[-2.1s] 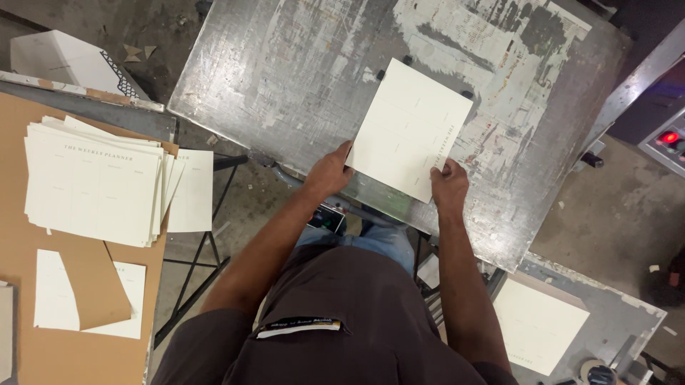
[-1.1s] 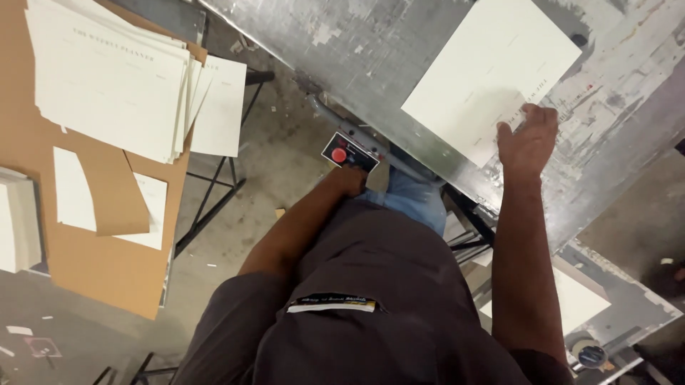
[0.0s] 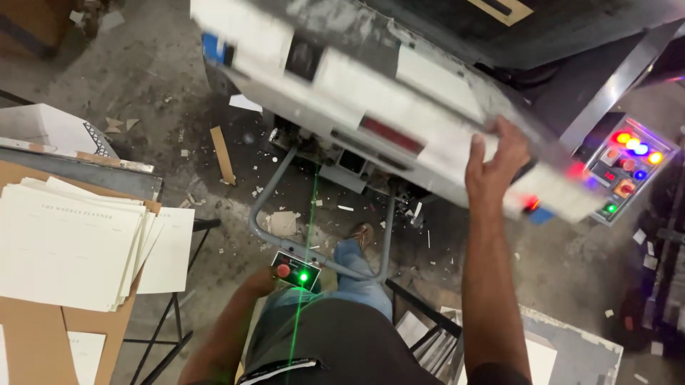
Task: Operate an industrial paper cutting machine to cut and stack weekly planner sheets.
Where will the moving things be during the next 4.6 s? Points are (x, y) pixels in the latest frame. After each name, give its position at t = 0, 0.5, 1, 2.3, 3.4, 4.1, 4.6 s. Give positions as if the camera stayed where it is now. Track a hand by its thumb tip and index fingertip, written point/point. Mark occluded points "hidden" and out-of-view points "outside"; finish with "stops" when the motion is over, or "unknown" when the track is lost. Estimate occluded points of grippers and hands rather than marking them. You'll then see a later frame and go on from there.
cream weekly planner sheet: (439, 86) hidden hidden (376, 188) (369, 208) (325, 184) (177, 199)
left hand: (279, 278)/(285, 274) (269, 270)/(268, 263) (285, 262)/(284, 264) (332, 215)/(320, 201) (326, 221)/(325, 221) (270, 228)/(273, 220) (168, 263)/(164, 256)
right hand: (475, 136)/(496, 120) (403, 273)/(406, 261) (416, 281)/(418, 272) (409, 243)/(406, 239) (400, 251)/(397, 246) (359, 233)/(356, 225) (346, 246)/(345, 234)

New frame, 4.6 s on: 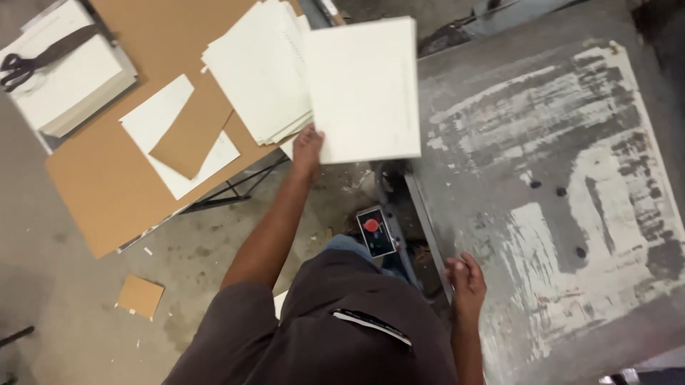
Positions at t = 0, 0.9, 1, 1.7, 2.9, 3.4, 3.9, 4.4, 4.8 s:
cream weekly planner sheet: (362, 91) (249, 60) (257, 64) (257, 47) stops
cream weekly planner sheet: outside outside outside outside outside outside (537, 295) (506, 276) (514, 290)
left hand: (322, 132)/(323, 124) (306, 105)/(305, 89) (299, 99)/(300, 81) (354, 165)/(368, 152) (378, 207)/(389, 201) (407, 230)/(408, 229) (481, 278)/(462, 288) (456, 270)/(451, 277) (436, 282)/(425, 282)
right hand: (459, 265)/(463, 254) (479, 322)/(482, 318) (491, 365)/(494, 363) outside outside outside (466, 317)/(482, 299) (486, 338)/(476, 323) (499, 326)/(509, 321)

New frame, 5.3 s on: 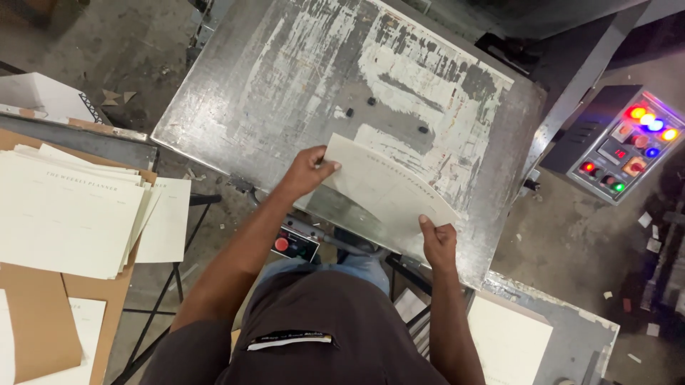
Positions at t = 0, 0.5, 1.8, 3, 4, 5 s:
cream weekly planner sheet: (390, 188) (390, 201) (393, 183) (377, 162) (372, 159) (360, 172)
left hand: (337, 167)/(339, 154) (335, 190)/(338, 183) (334, 188)/(332, 171) (328, 194)/(326, 171) (314, 266)/(310, 266) (310, 264)/(309, 255)
right hand: (424, 217)/(422, 211) (421, 217)/(428, 211) (421, 227)/(418, 221) (404, 198)/(408, 188) (393, 192)/(415, 179) (370, 190)/(395, 172)

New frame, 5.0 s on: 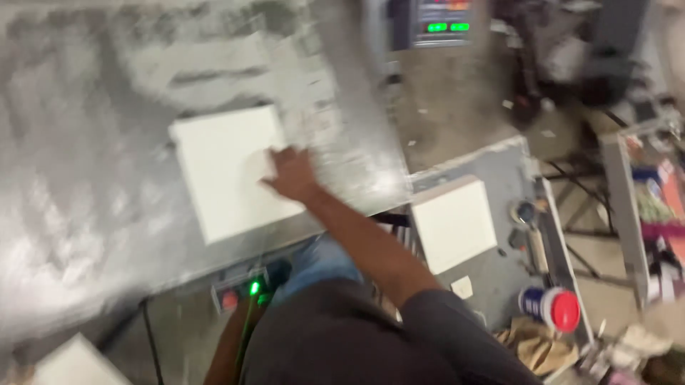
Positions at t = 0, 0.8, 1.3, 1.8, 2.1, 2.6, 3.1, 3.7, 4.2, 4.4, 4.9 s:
cream weekly planner sheet: (236, 173) hidden hidden hidden (279, 55) (279, 55) (253, 175) (258, 177) (246, 197) (228, 204) (59, 380)
right hand: (262, 180)/(272, 147) (341, 252)/(336, 239) (360, 267)/(364, 263) (351, 240)/(346, 228) (348, 237)/(343, 226) (328, 194)/(327, 187) (320, 188)/(319, 195) (317, 198)/(313, 196) (309, 215)/(304, 209) (304, 220)/(299, 213) (303, 225)/(299, 219)

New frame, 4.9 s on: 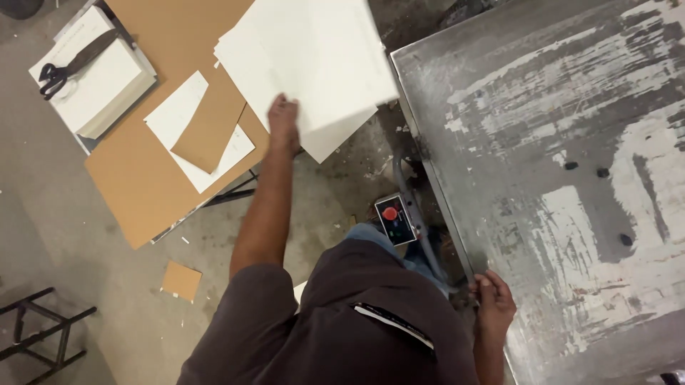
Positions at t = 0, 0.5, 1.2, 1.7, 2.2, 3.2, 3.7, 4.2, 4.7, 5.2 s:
cream weekly planner sheet: (326, 59) (281, 58) (275, 49) stops
cream weekly planner sheet: outside outside outside outside outside outside (513, 241) (539, 253) (544, 264) (535, 268)
left hand: (297, 103)/(287, 96) (264, 97)/(259, 94) (334, 136)/(343, 121) (375, 179)/(383, 174) (356, 179)/(361, 174) (466, 252)/(453, 253) (472, 256)/(466, 263) (463, 248)/(461, 244) (509, 200)/(517, 196) (492, 208)/(502, 201)
right hand: (486, 280)/(487, 272) (484, 279)/(486, 272) (509, 379)/(513, 380) outside outside outside (476, 306)/(492, 309) (527, 309)/(542, 304) (546, 315)/(563, 312) (537, 312)/(566, 312)

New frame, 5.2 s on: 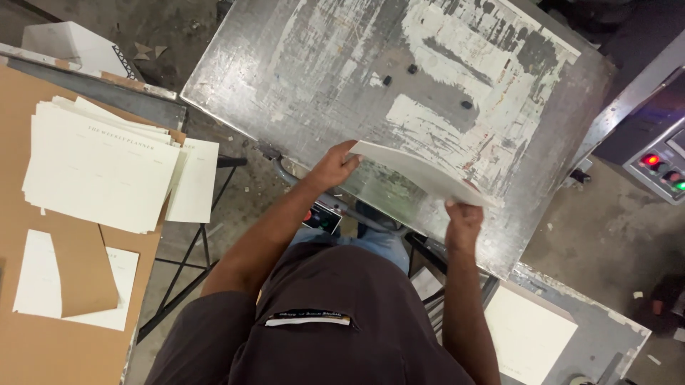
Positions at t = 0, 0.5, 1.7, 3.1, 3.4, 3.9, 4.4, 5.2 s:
cream weekly planner sheet: (422, 173) (422, 168) (414, 139) (418, 135) (410, 139) (500, 52) hidden hidden
left hand: (361, 157)/(364, 146) (361, 151)/(365, 141) (355, 165)/(357, 151) (343, 249)/(340, 238) (341, 248)/(339, 240) (303, 242)/(302, 239) (292, 221)/(289, 214) (343, 210)/(346, 200)
right hand: (450, 202)/(469, 184) (478, 203)/(480, 191) (433, 185)/(443, 173) (436, 172)/(449, 155) (424, 168)/(449, 145) (494, 137)/(514, 121) (427, 255)/(438, 243) (450, 237)/(458, 222)

